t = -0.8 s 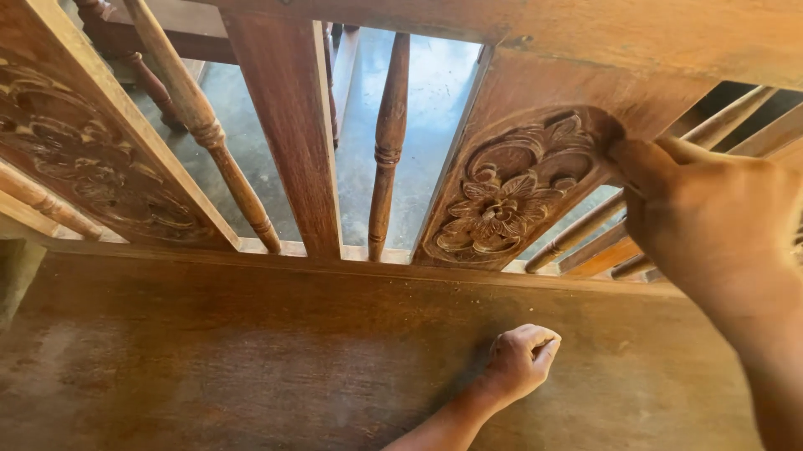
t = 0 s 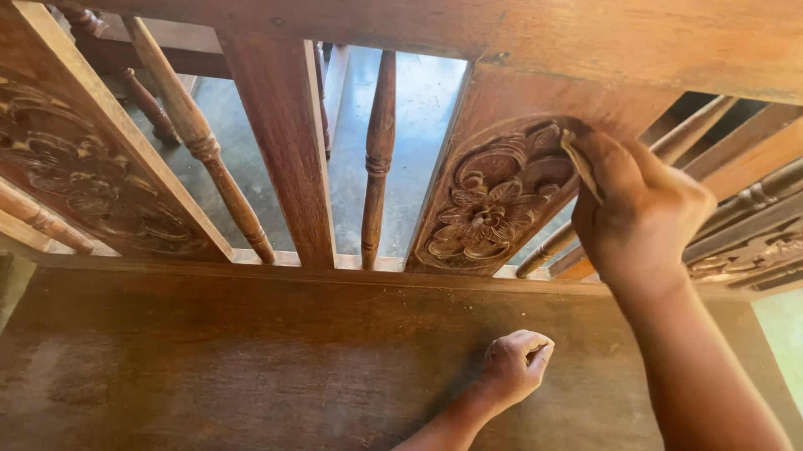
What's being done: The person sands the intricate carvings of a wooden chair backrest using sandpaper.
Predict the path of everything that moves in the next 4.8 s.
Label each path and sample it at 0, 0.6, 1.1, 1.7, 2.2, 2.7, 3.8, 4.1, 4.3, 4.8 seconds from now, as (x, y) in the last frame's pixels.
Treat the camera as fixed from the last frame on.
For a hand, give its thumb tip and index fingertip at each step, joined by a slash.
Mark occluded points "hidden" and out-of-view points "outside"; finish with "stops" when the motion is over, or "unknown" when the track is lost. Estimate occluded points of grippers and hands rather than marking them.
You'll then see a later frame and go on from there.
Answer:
folded piece of sandpaper: (581, 163) (583, 174) (588, 184) (517, 183) (592, 162) (600, 164) (588, 333) (607, 328) (598, 325) (477, 308)
left hand: (546, 350)/(547, 349) (546, 356)/(548, 354) (549, 364)/(550, 363) (553, 365)/(551, 365) (556, 361)/(556, 361) (553, 359)/(554, 359) (527, 346)/(533, 336) (469, 306)/(463, 265) (471, 300)/(463, 259) (387, 265)/(374, 227)
right hand: (583, 133)/(588, 132) (587, 152)/(596, 153) (590, 158)/(593, 164) (529, 150)/(533, 156) (579, 136)/(572, 121) (585, 136)/(600, 134) (599, 338)/(597, 336) (617, 325)/(610, 315) (603, 317)/(607, 320) (478, 307)/(480, 303)

